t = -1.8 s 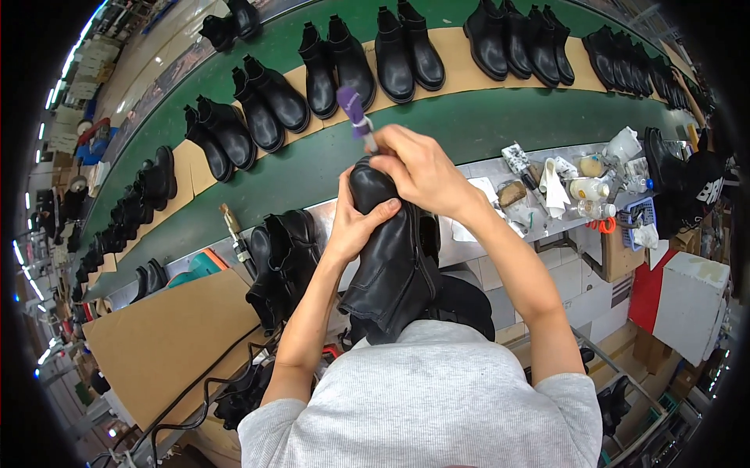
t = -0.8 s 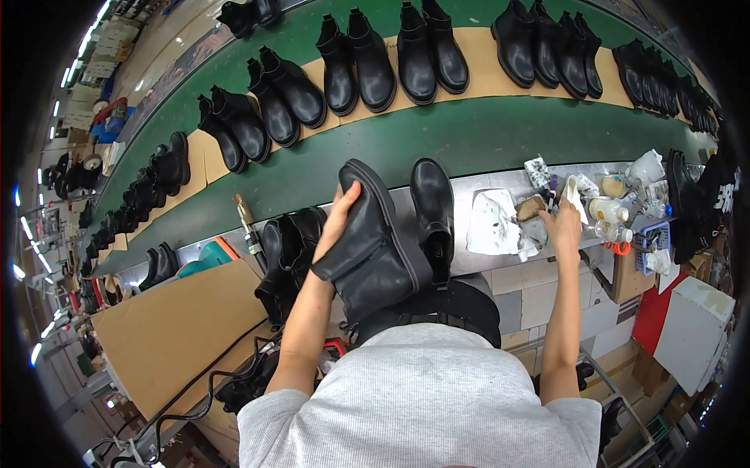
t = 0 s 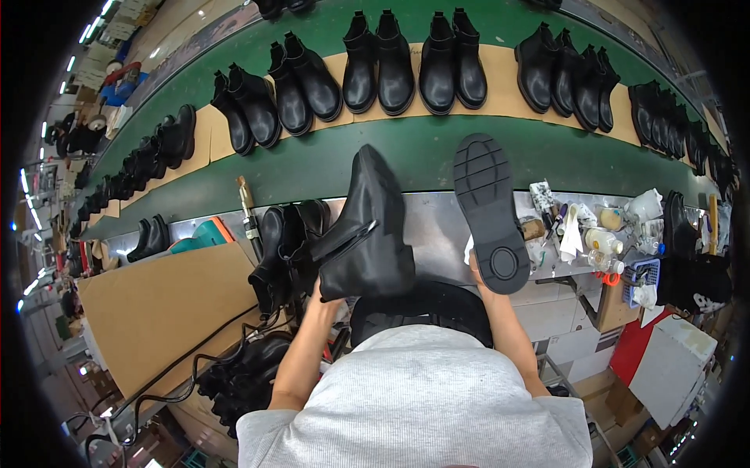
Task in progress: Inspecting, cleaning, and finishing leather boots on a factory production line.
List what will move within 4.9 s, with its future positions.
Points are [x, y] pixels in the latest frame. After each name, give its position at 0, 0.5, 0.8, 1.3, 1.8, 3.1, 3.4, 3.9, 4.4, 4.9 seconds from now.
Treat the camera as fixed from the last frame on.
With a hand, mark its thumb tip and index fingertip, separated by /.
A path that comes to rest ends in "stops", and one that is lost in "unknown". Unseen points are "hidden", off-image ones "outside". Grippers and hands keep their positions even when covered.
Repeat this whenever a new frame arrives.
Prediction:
black leather ankle boot: [366, 232] [376, 214] [371, 204] [140, 112] [185, 130] stops
black leather ankle boot: [491, 213] [419, 213] [410, 199] [172, 97] [205, 121] stops
black leather ankle boot: [257, 106] [257, 106] [257, 106] [257, 106] [258, 107] [411, 218] [425, 215] [376, 195] [370, 196] [390, 198]
black leather ankle boot: [232, 115] [232, 115] [232, 115] [232, 115] [234, 122] [434, 189] [448, 183] [417, 214] [412, 215] [441, 206]
left hand: [343, 247]/[354, 235] [359, 237]/[353, 214] [391, 241]/[383, 243] [158, 133]/[156, 141] [235, 88]/[227, 95] [336, 190]/[376, 203] [348, 190]/[388, 201] [378, 194]/[417, 190] [376, 198]/[410, 209] [357, 191]/[379, 179]
right hand: [475, 244]/[486, 222] [422, 235]/[423, 207] [414, 236]/[419, 204] [441, 259]/[448, 216] [440, 270]/[451, 220] [449, 203]/[423, 210] [469, 201]/[439, 210] [459, 203]/[455, 191] [448, 213]/[438, 194] [470, 206]/[468, 192]

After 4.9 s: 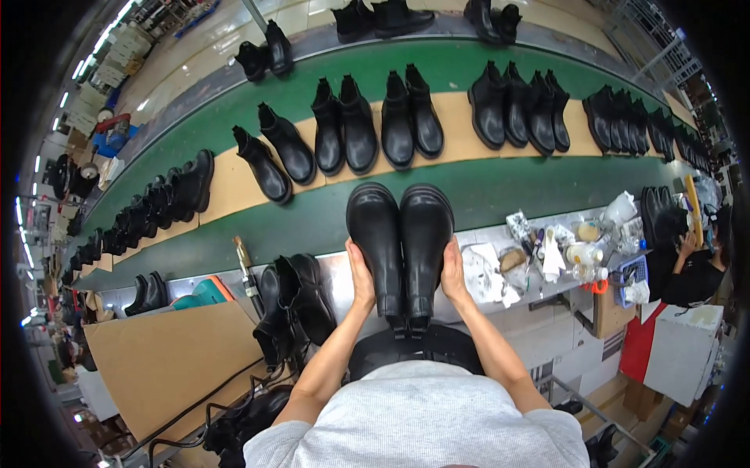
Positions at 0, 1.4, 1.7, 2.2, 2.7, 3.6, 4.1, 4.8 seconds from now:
black leather ankle boot: [376, 248] [375, 203] [377, 250] [365, 271] [363, 282] [382, 271] stops
black leather ankle boot: [424, 248] [416, 188] [418, 241] [419, 266] [479, 262] [451, 238] [461, 241] [452, 331]
purple-handled tool: [536, 238] [536, 238] [536, 238] [536, 238] [536, 238] [539, 239] [557, 258] [530, 248]
left hand: [346, 246]/[364, 232] [355, 214]/[371, 230] [361, 249]/[374, 256] [366, 249]/[343, 232] [352, 249]/[379, 226] [463, 293]/[443, 233] [469, 287]/[428, 233] [411, 356]/[440, 320]
right hand: [450, 244]/[447, 232] [440, 197]/[430, 210] [441, 241]/[422, 245] [405, 249]/[423, 222] [463, 224]/[428, 220] [528, 254]/[535, 256] [528, 254]/[524, 248] [531, 271]/[539, 268]

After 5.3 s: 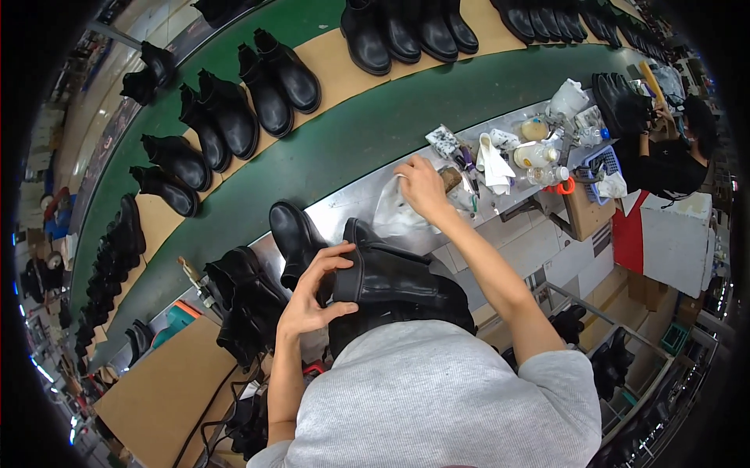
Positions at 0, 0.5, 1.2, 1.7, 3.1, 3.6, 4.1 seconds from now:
black leather ankle boot: [393, 275] [387, 261] [397, 269] [363, 270] stops
stained white cloth: [401, 208] [524, 229] [534, 218] [435, 314] [423, 312] [431, 309] [424, 313]
left hand: [361, 315]/[356, 266] [338, 234]/[347, 227] [362, 242]/[366, 229] [359, 266]/[362, 250] [357, 274]/[360, 259] stops
right hand: [404, 180]/[399, 174] [560, 193]/[556, 185] [553, 186]/[552, 175] [391, 294]/[392, 282] [387, 289]/[397, 288] [386, 268]/[392, 276] [385, 289]/[393, 291]

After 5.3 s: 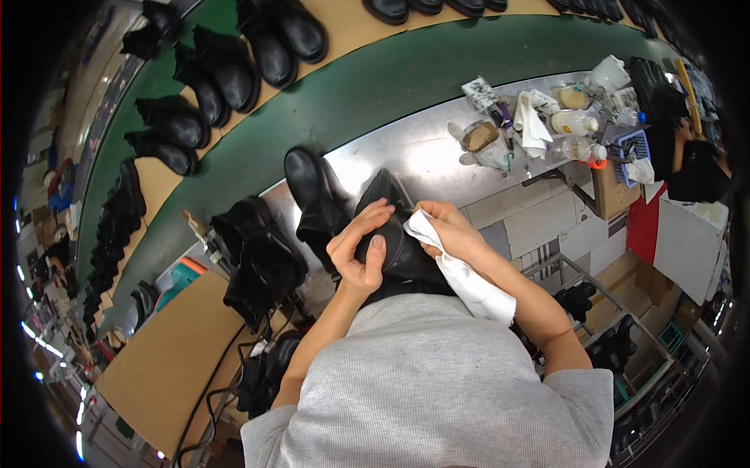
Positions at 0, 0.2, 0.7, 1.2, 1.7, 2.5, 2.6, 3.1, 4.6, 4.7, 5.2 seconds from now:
black leather ankle boot: [389, 232] [409, 239] [417, 232] [419, 234] [423, 233] [420, 229] [412, 228] [395, 230] [372, 188] [372, 188] [379, 186]
stained white cloth: [462, 271] [443, 202] [454, 170] stops
folded white cloth: [531, 125] [531, 125] [526, 118] [530, 145] [559, 153] [578, 157] [557, 165] [440, 246] [538, 129] [522, 116] [522, 116]
small bottle of cream-colored liquid: [573, 123] [573, 123] [573, 123] [573, 123] [595, 122] [572, 128] stops
left hand: [381, 237]/[384, 216] [374, 239]/[379, 217] [365, 232]/[368, 211] [363, 232]/[368, 212] [367, 228]/[372, 208] [370, 224]/[374, 202] [368, 227]/[372, 205] [371, 235]/[375, 210] [335, 262]/[321, 244] [291, 247]/[280, 239] [308, 183]/[284, 171]
right hand: [411, 215]/[415, 229] [438, 152]/[437, 148] [531, 125]/[534, 121] [545, 136]/[549, 136] [569, 139]/[583, 130] [584, 125]/[578, 119] [561, 132]/[550, 125] [406, 244]/[410, 234] [541, 107]/[546, 93] [487, 105]/[489, 87] [369, 171]/[382, 120]

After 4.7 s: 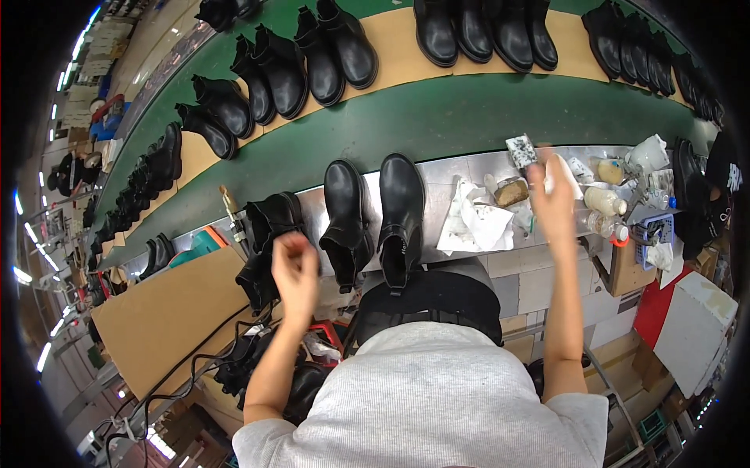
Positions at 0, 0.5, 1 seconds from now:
black leather ankle boot: [346, 220] [344, 222] [313, 237]
black leather ankle boot: [401, 216] [410, 216] [428, 223]
left hand: [312, 249]/[304, 238] [345, 192]/[326, 174] [294, 203]/[323, 176]
right hand: [531, 167]/[538, 148] [405, 197]/[431, 152] [496, 203]/[427, 143]

